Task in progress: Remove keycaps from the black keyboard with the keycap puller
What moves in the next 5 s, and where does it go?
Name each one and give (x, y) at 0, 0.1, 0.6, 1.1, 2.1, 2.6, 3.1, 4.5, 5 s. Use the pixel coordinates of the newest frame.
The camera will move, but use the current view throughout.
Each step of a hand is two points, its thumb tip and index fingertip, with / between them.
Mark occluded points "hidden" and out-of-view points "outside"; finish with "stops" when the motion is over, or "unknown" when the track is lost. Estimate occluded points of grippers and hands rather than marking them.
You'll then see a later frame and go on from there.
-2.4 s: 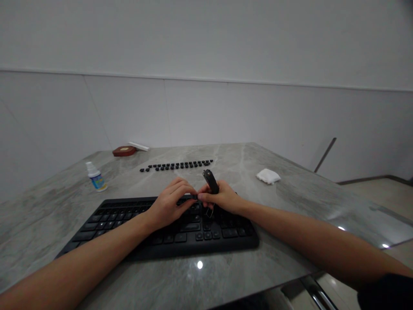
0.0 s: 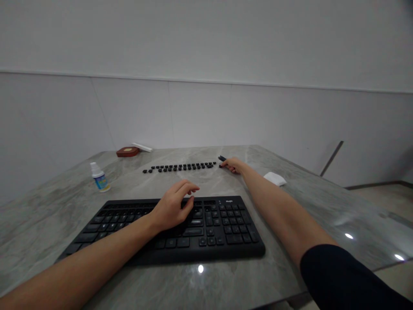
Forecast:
black-handled keycap puller: (223, 159) (222, 158) (220, 160) (221, 159) (210, 158) (209, 159) (220, 157) (239, 199) (241, 197)
left hand: (192, 197)/(199, 192) (192, 197)/(199, 192) (192, 198)/(200, 192) (193, 197)/(200, 193) (192, 198)/(200, 194) (192, 198)/(200, 194) (192, 198)/(200, 195) (201, 218)/(215, 215) (201, 218)/(215, 215)
right hand: (221, 166)/(225, 166) (220, 165)/(224, 166) (217, 166)/(221, 167) (218, 165)/(222, 167) (209, 164)/(210, 164) (209, 165)/(211, 164) (218, 164)/(223, 163) (220, 205)/(219, 203) (223, 202)/(223, 204)

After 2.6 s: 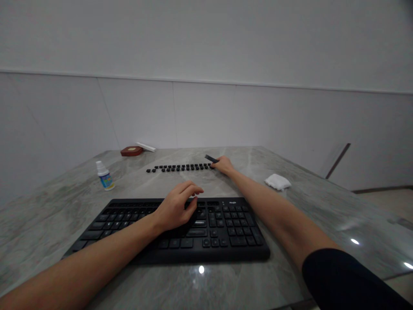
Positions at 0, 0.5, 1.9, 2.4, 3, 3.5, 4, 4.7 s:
black-handled keycap puller: (212, 159) (223, 158) (243, 200) (245, 199) (241, 189) (238, 214) (224, 201) (225, 203)
left hand: (196, 198)/(204, 195) (196, 198)/(204, 195) (205, 218)/(218, 215) (205, 218)/(219, 216) (205, 219)/(218, 214) (205, 219)/(217, 213) (205, 218)/(217, 212) (206, 221)/(224, 211)
right hand: (212, 165)/(214, 164) (221, 164)/(226, 164) (224, 206)/(222, 204) (226, 203)/(227, 205) (226, 192)/(230, 199) (223, 209)/(226, 209) (221, 205)/(230, 210) (223, 206)/(231, 213)

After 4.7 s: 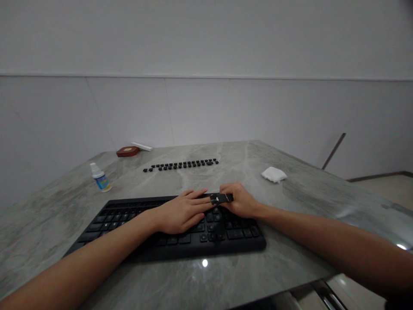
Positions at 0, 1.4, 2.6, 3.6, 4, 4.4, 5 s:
black-handled keycap puller: (222, 198) (224, 201) (215, 183) (221, 194) (223, 197) (226, 205) (226, 209)
left hand: (203, 217)/(220, 206) (203, 217)/(219, 209) (204, 216)/(220, 203) (206, 215)/(222, 204) (206, 208)/(212, 205) (204, 203)/(207, 195) (200, 199)/(204, 192)
right hand: (220, 201)/(228, 207) (223, 203)/(229, 209) (218, 198)/(225, 202) (218, 198)/(227, 204) (213, 200)/(224, 206) (211, 199)/(226, 204) (215, 195)/(207, 194)

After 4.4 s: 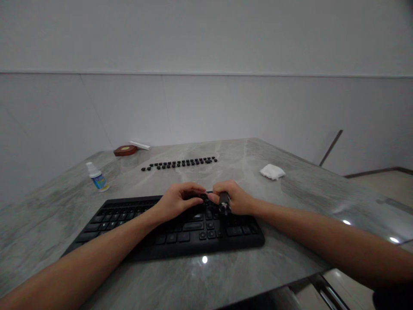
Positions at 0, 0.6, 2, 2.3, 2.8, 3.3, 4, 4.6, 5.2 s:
black-handled keycap puller: (225, 202) (225, 207) (220, 154) (220, 156) (222, 148) (220, 150) (222, 150) (218, 152) (215, 155)
black keycap: (206, 198) (202, 193) (223, 161) (222, 161) (220, 160) (221, 160) (221, 160) hidden hidden
left hand: (203, 201)/(205, 193) (199, 197)/(202, 190) (196, 198)/(206, 179) (196, 199)/(207, 181) (196, 199)/(208, 181) (196, 199)/(208, 182) (195, 198)/(208, 185) stops
right hand: (210, 197)/(225, 202) (213, 193)/(205, 192) (223, 162)/(224, 162) (222, 161)/(225, 163) (220, 157)/(221, 157) (220, 157)/(222, 158) (220, 158)/(222, 159) (217, 157)/(217, 158) (216, 160)/(216, 161)

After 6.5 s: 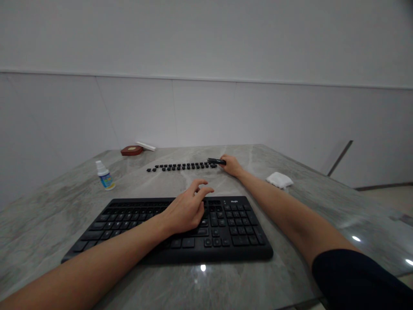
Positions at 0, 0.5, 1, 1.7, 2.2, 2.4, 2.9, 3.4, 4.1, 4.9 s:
black-handled keycap puller: (217, 161) (217, 163) (218, 162) (218, 162) (235, 148) (244, 150) (261, 205) (254, 191) (251, 189) (234, 185)
left hand: (201, 203)/(214, 193) (201, 204)/(215, 193) (201, 204)/(214, 193) (201, 204)/(214, 194) (203, 205)/(215, 200) (211, 221)/(224, 213) (210, 219)/(221, 213) (211, 221)/(224, 216) (212, 225)/(227, 214) (221, 218)/(232, 208)
right hand: (221, 164)/(219, 165) (220, 167)/(219, 166) (220, 167)/(219, 167) (222, 167)/(219, 166) (228, 150)/(228, 156) (234, 151)/(233, 164) (236, 209)/(233, 207) (233, 196)/(232, 200) (238, 196)/(233, 198) (228, 197)/(221, 195)

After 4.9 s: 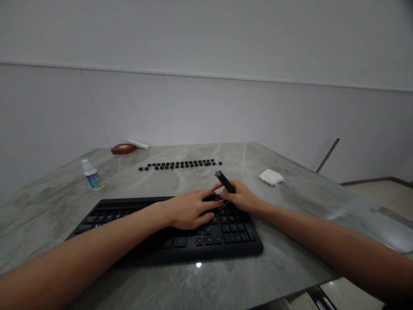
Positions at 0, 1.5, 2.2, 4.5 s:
black-handled keycap puller: (226, 183) (235, 180) (235, 208) (245, 174)
left hand: (213, 217)/(225, 206) (211, 204)/(225, 208) (217, 211)/(225, 217) (86, 188)/(81, 195)
right hand: (221, 195)/(214, 193) (224, 193)/(222, 194) (229, 207)/(225, 210) (235, 180)/(229, 178)

